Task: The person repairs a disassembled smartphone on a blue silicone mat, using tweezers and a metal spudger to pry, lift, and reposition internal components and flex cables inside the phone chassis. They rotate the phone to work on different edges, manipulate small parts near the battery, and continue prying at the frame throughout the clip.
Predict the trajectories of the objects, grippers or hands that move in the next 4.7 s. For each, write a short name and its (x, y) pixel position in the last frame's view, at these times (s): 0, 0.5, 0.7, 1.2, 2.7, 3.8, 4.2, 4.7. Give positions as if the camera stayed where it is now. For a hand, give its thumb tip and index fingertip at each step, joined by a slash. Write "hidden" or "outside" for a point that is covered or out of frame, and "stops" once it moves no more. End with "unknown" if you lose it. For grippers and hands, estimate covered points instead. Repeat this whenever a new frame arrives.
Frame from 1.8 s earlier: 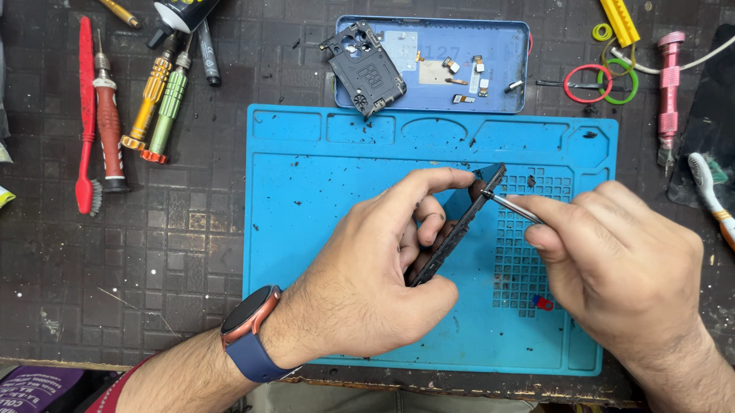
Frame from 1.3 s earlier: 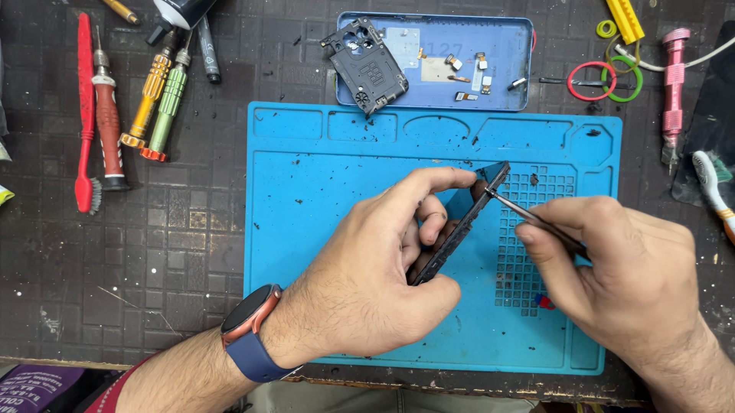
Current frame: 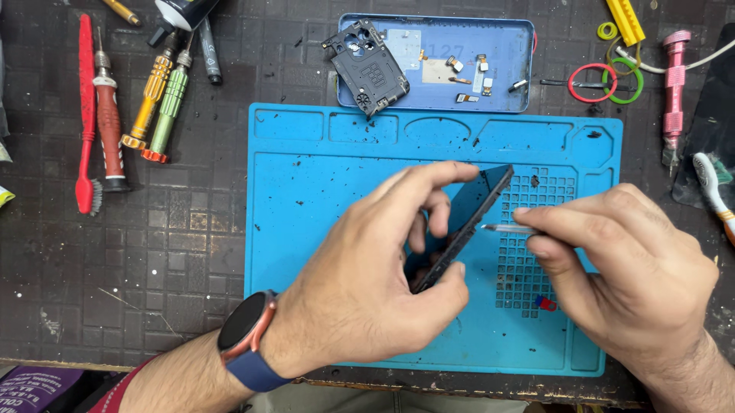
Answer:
disassembled black smartphone: (459, 229) (422, 242) (427, 245) (427, 246) (428, 242) (419, 272) (423, 273) (424, 276)
long metal tweezers: (537, 231) (523, 227) (513, 230) (505, 254) (662, 111) (666, 219) (614, 233) (596, 220)
left hand: (456, 277)/(471, 171) (433, 210)/(450, 183) (433, 243)/(454, 208) (446, 268)/(433, 260) (453, 268)/(420, 177) (410, 322)/(427, 233) (413, 327)/(428, 237) (416, 329)/(420, 242)
right hand: (528, 231)/(537, 213) (520, 225)/(524, 204) (515, 233)/(517, 210) (503, 258)/(493, 229) (733, 140)/(711, 153) (587, 212)/(555, 212) (522, 242)/(531, 226) (520, 248)/(536, 228)

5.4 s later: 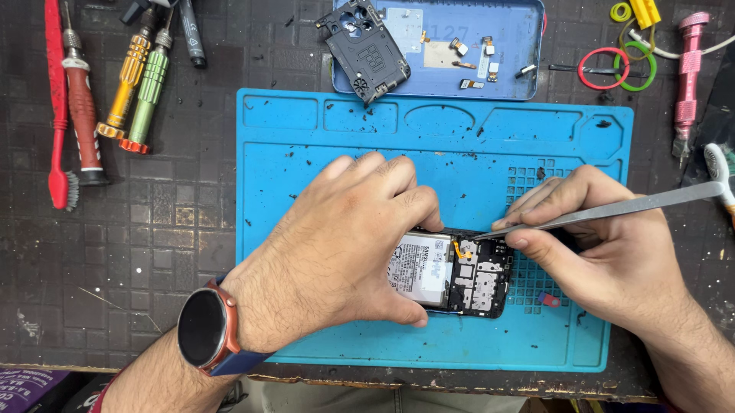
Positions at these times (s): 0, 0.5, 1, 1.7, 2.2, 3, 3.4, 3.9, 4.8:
long metal tweezers: (601, 211) (599, 230) (604, 217) (601, 217) (601, 234) (596, 250) (588, 242) (590, 221) (545, 214)
left hand: (418, 327)/(425, 235) (418, 329)/(426, 236) (412, 325)/(421, 235) (412, 323)/(424, 235) (417, 327)/(425, 237) (409, 324)/(422, 231) (443, 300)/(444, 216) (482, 236)/(477, 234) (428, 308)/(454, 214)
right hand: (519, 237)/(542, 224) (511, 247)/(537, 235) (511, 240)/(535, 225) (515, 238)/(539, 223) (507, 244)/(538, 235) (504, 261)/(529, 244) (495, 254)/(530, 235) (495, 242)/(522, 219) (529, 228)/(519, 211)

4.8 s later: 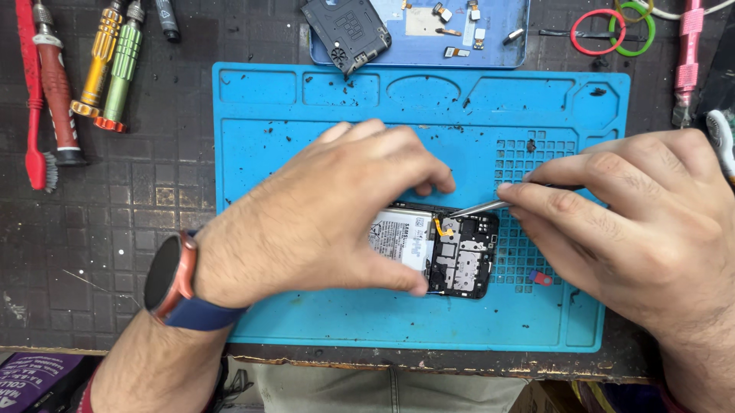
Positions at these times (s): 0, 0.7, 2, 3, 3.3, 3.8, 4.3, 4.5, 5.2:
long metal tweezers: (540, 192) (531, 186) (616, 171) (524, 172) (512, 175) (555, 157) (505, 146) (520, 141) (495, 148)
left hand: (419, 290)/(444, 193) (416, 300)/(441, 210) (409, 294)/(449, 209) (410, 297)/(444, 212) (411, 297)/(445, 213) (413, 299)/(449, 216) (407, 301)/(440, 215) stops
right hand: (524, 207)/(511, 188) (522, 220)/(499, 203) (530, 209)/(539, 181) (479, 216)/(483, 188) (484, 218)/(489, 196) (488, 206)/(493, 188) (475, 202)/(479, 189) (480, 202)/(483, 186) (476, 207)/(484, 194)

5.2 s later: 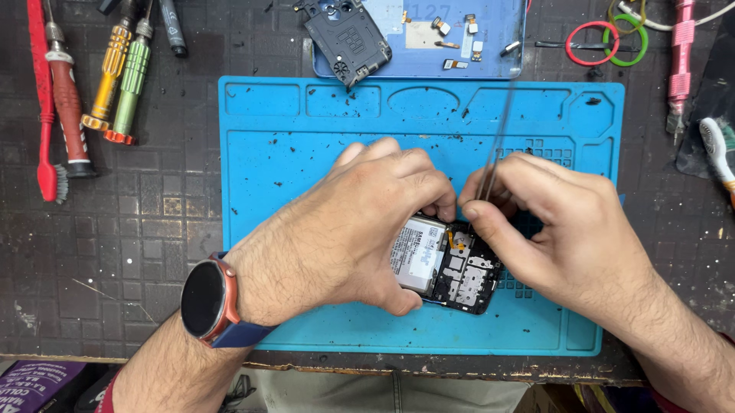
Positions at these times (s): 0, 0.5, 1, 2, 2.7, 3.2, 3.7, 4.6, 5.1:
long metal tweezers: (494, 155) (569, 166) (556, 155) (560, 169) (576, 172) (587, 174) (607, 171) (626, 228) (602, 246)
left hand: (410, 310)/(441, 223) (410, 307)/(437, 220) (410, 310)/(437, 221) (409, 309)/(438, 223) (405, 307)/(437, 221) (406, 307)/(435, 221) (460, 259)/(459, 215) (398, 139)/(376, 146) (421, 307)/(434, 210)
right hand: (477, 212)/(484, 200) (503, 218)/(508, 189) (496, 214)/(499, 187) (495, 222)/(489, 209) (505, 223)/(514, 212) (509, 222)/(536, 209) (523, 213)/(547, 196) (536, 221)/(559, 203) (513, 243)/(511, 220)

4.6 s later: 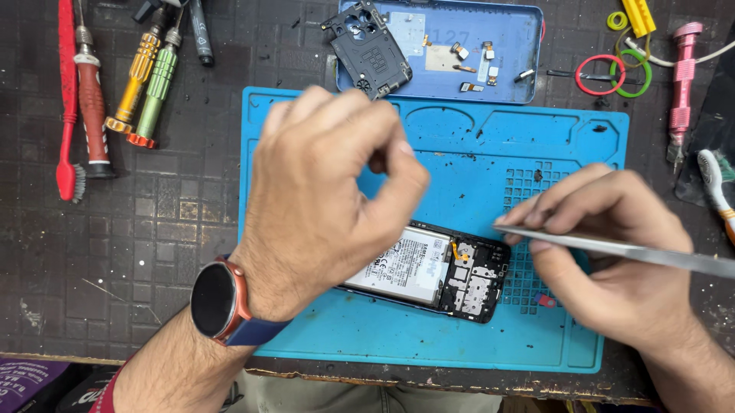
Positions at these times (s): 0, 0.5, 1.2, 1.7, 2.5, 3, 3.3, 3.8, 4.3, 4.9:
disassembled black smartphone: (419, 267) (420, 268) (429, 267) (429, 270) (428, 270) (428, 271) (440, 262) (419, 263) (414, 264) (412, 265)
long metal tweezers: (626, 250) (602, 266) (587, 244) (589, 245) (596, 217) (581, 197) (609, 156) (571, 184) (538, 215) (537, 219)
left hand: (412, 155)/(391, 160) (424, 318)/(442, 224) (419, 316)/(437, 234) (419, 319)/(437, 236) (418, 318)/(438, 234) (421, 315)/(437, 236) (415, 304)/(416, 249) (425, 235)/(402, 246) (418, 235)/(404, 243) (417, 239)/(403, 244)
right hand: (538, 239)/(562, 223) (515, 259)/(515, 236) (517, 247)/(510, 230) (518, 245)/(510, 228) (518, 238)/(517, 222) (507, 236)/(511, 216) (543, 209)/(531, 191) (518, 230)/(513, 210) (489, 244)/(487, 235) (478, 244)/(485, 241)

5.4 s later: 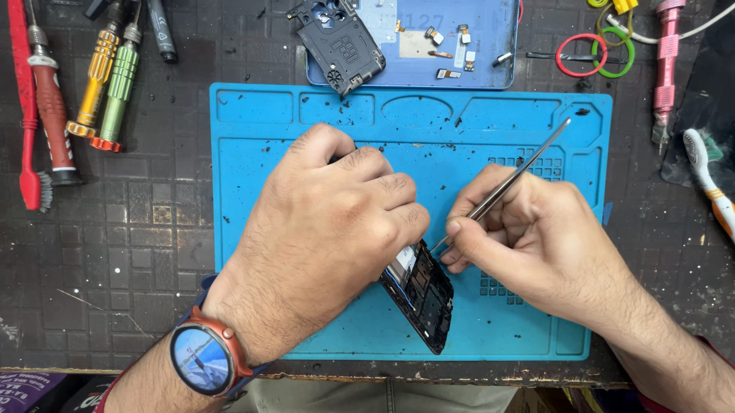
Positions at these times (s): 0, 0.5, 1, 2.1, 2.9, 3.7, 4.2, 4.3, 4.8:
long metal tweezers: (502, 188) (512, 194) (511, 194) (515, 200) (542, 258) (542, 270) (533, 243) (535, 251) (535, 238)
right hand: (457, 228)/(462, 229) (465, 232)/(469, 226) (463, 235)/(469, 231) (462, 236)/(468, 231) (463, 260)/(495, 261) (457, 263)/(492, 265) (456, 256)/(472, 244) (455, 262)/(472, 251) (463, 259)/(475, 246)

